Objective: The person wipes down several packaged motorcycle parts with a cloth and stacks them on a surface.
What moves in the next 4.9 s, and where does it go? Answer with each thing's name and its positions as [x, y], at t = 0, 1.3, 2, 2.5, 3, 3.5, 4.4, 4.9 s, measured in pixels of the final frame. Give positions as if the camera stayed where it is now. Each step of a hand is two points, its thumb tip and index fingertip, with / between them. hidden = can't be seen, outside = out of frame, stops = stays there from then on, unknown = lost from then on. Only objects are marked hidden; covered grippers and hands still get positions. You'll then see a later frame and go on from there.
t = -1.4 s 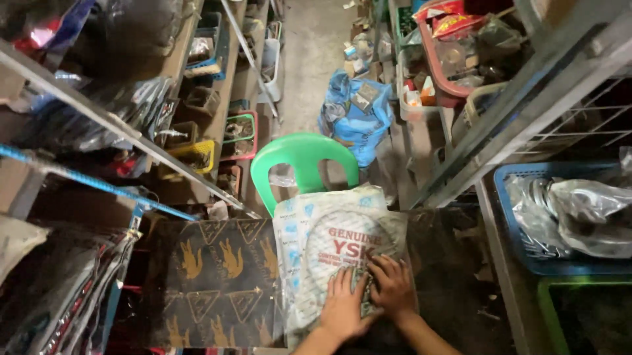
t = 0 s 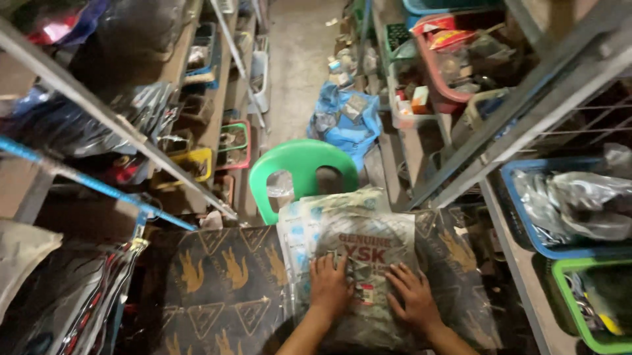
grey-green wiping cloth: [341, 271] [336, 245] [365, 272] [370, 284] [345, 250] [358, 270] [373, 260] [372, 257]
left hand: [352, 282]/[342, 252] [346, 244]/[346, 235] [377, 274]/[377, 271] [387, 298]/[387, 276] [363, 254]/[345, 228] [351, 274]/[334, 249] [326, 265]/[304, 251] [323, 259]/[301, 249]
right hand: [389, 296]/[388, 273] [396, 315]/[398, 286] [394, 314]/[397, 285] [393, 313]/[395, 286] [390, 312]/[394, 285] [357, 291]/[365, 260] [357, 273]/[357, 243] [353, 268]/[357, 240]

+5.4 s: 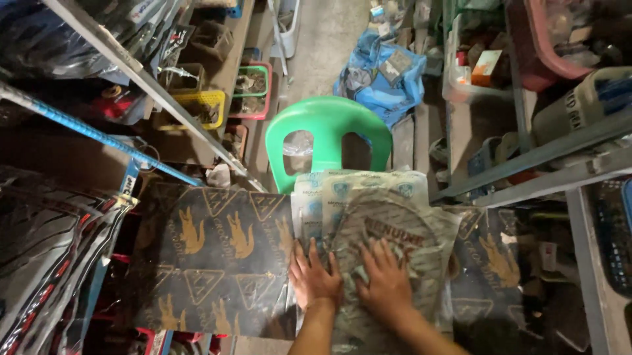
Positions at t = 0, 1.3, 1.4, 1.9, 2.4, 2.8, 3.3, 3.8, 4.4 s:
grey-green wiping cloth: [377, 265] [374, 207] [374, 230] [372, 207] [368, 249] [380, 199] [395, 209] [380, 287] [394, 275]
left hand: [333, 256]/[310, 240] [335, 246]/[316, 231] stops
right hand: [358, 279]/[363, 244] [352, 225]/[357, 195] [354, 243]/[356, 213] [349, 226]/[357, 192] [350, 271]/[354, 236] [359, 216]/[369, 183] [369, 223]/[382, 192] [353, 309]/[360, 269] [370, 294]/[384, 259]

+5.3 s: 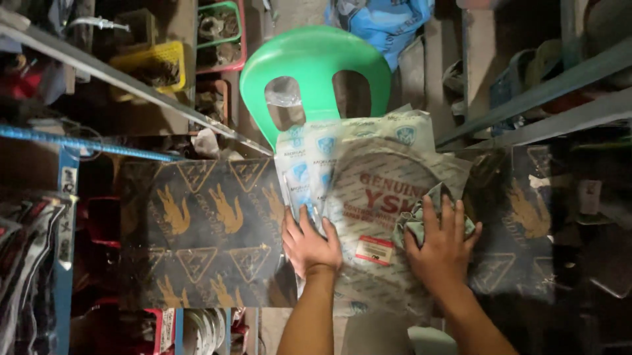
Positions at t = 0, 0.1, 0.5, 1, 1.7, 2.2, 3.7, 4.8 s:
grey-green wiping cloth: [429, 219] [429, 221] [418, 243] [422, 233] [429, 198] [418, 221] [415, 177] [393, 225]
left hand: [327, 222]/[302, 207] [328, 222]/[303, 207] [328, 222]/[304, 207] [330, 224]/[308, 206] [329, 225]/[306, 209] [327, 222]/[302, 207] [329, 235]/[305, 216] [355, 284]/[330, 247]
right hand: [406, 233]/[428, 198] [407, 233]/[427, 200] [389, 262]/[406, 224] [393, 249]/[410, 213] [391, 212]/[414, 175] [394, 236]/[409, 199] [392, 193]/[398, 158] [377, 236]/[379, 195]

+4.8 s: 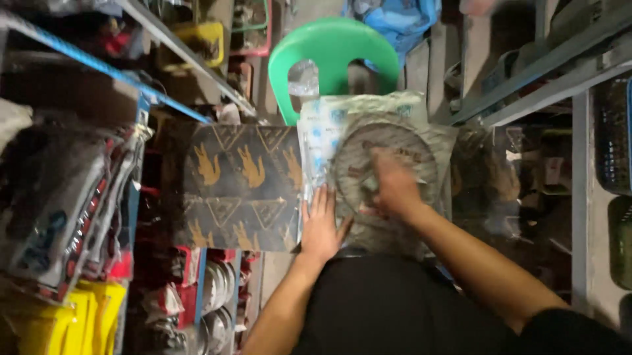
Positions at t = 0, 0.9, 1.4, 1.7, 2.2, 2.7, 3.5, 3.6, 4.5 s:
grey-green wiping cloth: [385, 178] [393, 224] [367, 234] [438, 173] [361, 184] [356, 218] [371, 221] [384, 202] [379, 201]
left hand: [352, 217]/[333, 190] [340, 245]/[339, 195] [337, 238]/[337, 200] [335, 240]/[337, 205] [336, 252]/[329, 221] [331, 243]/[325, 224] [328, 238]/[322, 221] [334, 254]/[324, 224] [340, 255]/[324, 225]
right hand: [372, 189]/[374, 153] [391, 254]/[382, 215] [365, 264]/[351, 228] [431, 185]/[436, 152] [363, 194]/[349, 183] [354, 250]/[338, 215] [376, 243]/[356, 208] [373, 222]/[369, 189] [375, 220]/[369, 185]

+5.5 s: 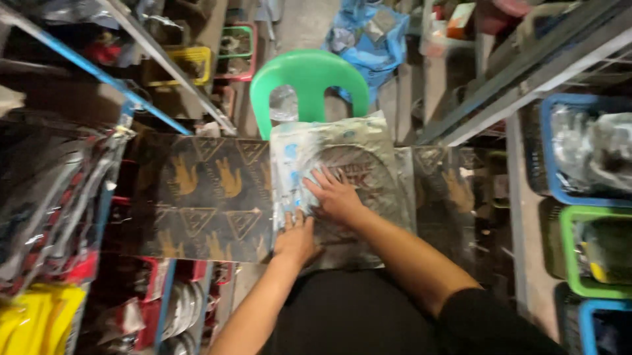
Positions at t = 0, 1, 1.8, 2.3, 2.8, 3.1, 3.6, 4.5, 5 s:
grey-green wiping cloth: [322, 191] [365, 215] [339, 184] [387, 237] [336, 249] [323, 259] [372, 240] [268, 330] [268, 330]
Genuine YSK cable packet: [354, 201] [354, 201] [354, 201] [354, 201] [354, 201] [349, 209] [348, 212] [234, 226] [55, 299]
left hand: [318, 243]/[308, 218] [318, 227]/[316, 214] [318, 231]/[309, 224] [327, 233]/[314, 225] [332, 226]/[326, 228] [339, 227]/[335, 232] [331, 229]/[327, 237] [230, 249]/[232, 235] [148, 347]/[159, 333]
right hand: [316, 208]/[306, 182] [365, 223]/[369, 185] [347, 188]/[337, 163] [387, 252]/[386, 216] [350, 261]/[333, 232] [347, 255]/[334, 224] [380, 239]/[386, 210] [341, 238]/[348, 214] [267, 221]/[258, 200]

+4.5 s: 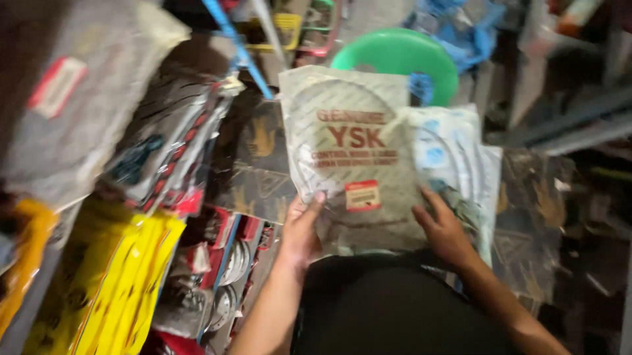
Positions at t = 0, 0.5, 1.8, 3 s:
Genuine YSK cable packet: [355, 161] [260, 166] outside [4, 64]
left hand: [322, 194]/[324, 183] [257, 257]/[262, 250] [105, 223]/[41, 211] [115, 160]/[87, 132]
right hand: [414, 209]/[419, 191] [376, 166]/[364, 149] [137, 72]/[85, 1] [167, 60]/[136, 28]

